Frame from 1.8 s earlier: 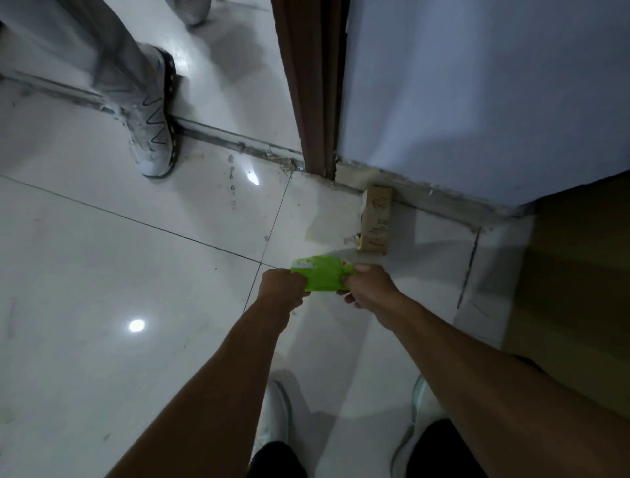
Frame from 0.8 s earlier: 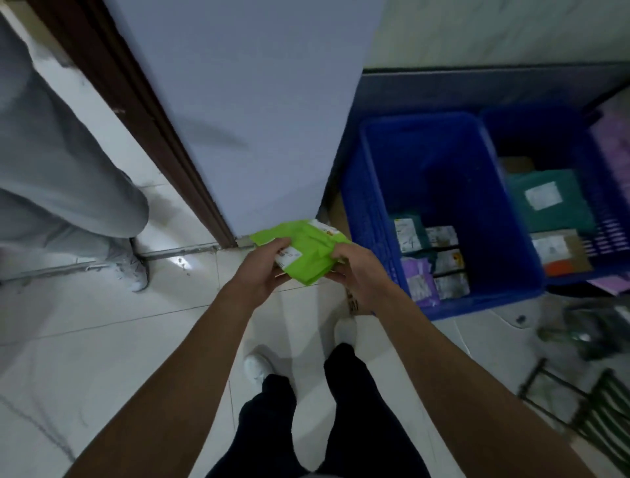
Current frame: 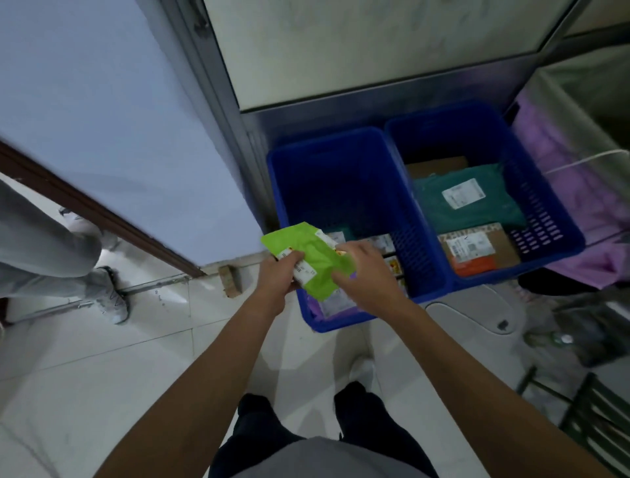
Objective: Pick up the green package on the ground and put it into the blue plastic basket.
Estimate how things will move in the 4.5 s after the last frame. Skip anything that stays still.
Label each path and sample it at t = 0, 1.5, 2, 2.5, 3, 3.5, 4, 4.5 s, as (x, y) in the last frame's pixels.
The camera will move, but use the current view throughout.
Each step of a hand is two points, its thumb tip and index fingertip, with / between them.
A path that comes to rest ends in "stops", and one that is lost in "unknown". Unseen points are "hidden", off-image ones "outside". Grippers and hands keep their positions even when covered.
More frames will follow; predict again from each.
bright green mailer package: (309, 257) (344, 247) (341, 285) (341, 294) stops
left hand: (304, 255)/(301, 252) (324, 241)/(319, 240) (326, 291)/(322, 294) (336, 290)/(329, 295) (341, 269)/(341, 277) (273, 283)/(274, 292) (166, 324)/(174, 328) (165, 299)/(172, 304)
right hand: (333, 270)/(338, 246) (357, 236)/(355, 235) (351, 276)/(351, 274) (353, 282)/(355, 286) (363, 266)/(372, 273) (306, 272)/(318, 271) (237, 303)/(241, 310) (225, 288)/(226, 295)

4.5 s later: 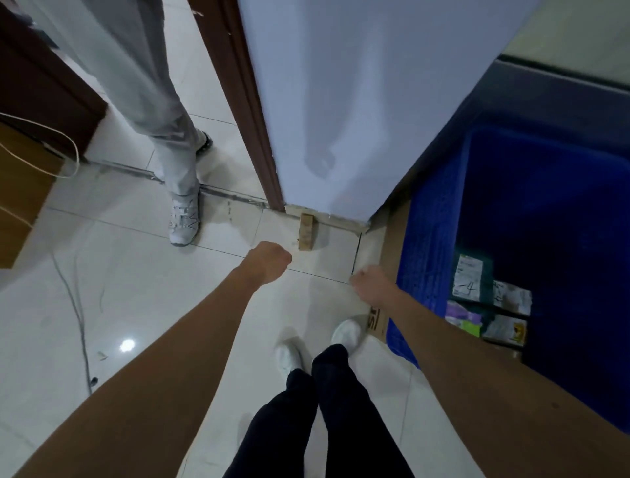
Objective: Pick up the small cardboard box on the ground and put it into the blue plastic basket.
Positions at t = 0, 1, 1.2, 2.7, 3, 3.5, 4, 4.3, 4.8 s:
small brown cardboard box: (306, 232) (306, 232) (306, 232) (443, 222) (505, 243) outside outside outside (615, 340)
left hand: (283, 255)/(285, 261) (295, 247)/(295, 243) (299, 245)/(301, 239) (413, 234)/(393, 255) (489, 255)/(459, 259) outside/(610, 317) outside/(605, 294) outside/(612, 298) (620, 331)/(590, 312)
right hand: (356, 279)/(356, 289) (312, 257)/(316, 252) (309, 245)/(315, 239) (431, 242)/(440, 260) (482, 280)/(466, 284) outside outside outside outside

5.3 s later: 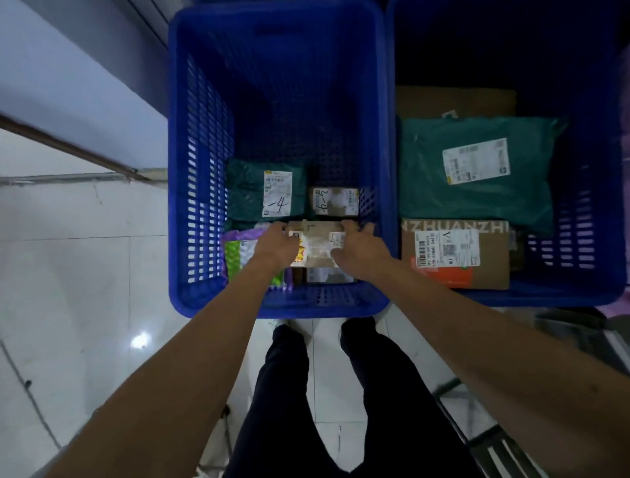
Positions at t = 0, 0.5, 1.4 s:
small brown cardboard box: (317, 244) (320, 271) (323, 269)
left hand: (295, 238)/(289, 229) (306, 269)/(306, 254) (313, 263)/(303, 257)
right hand: (335, 248)/(347, 222) (333, 271)/(342, 251) (345, 269)/(348, 247)

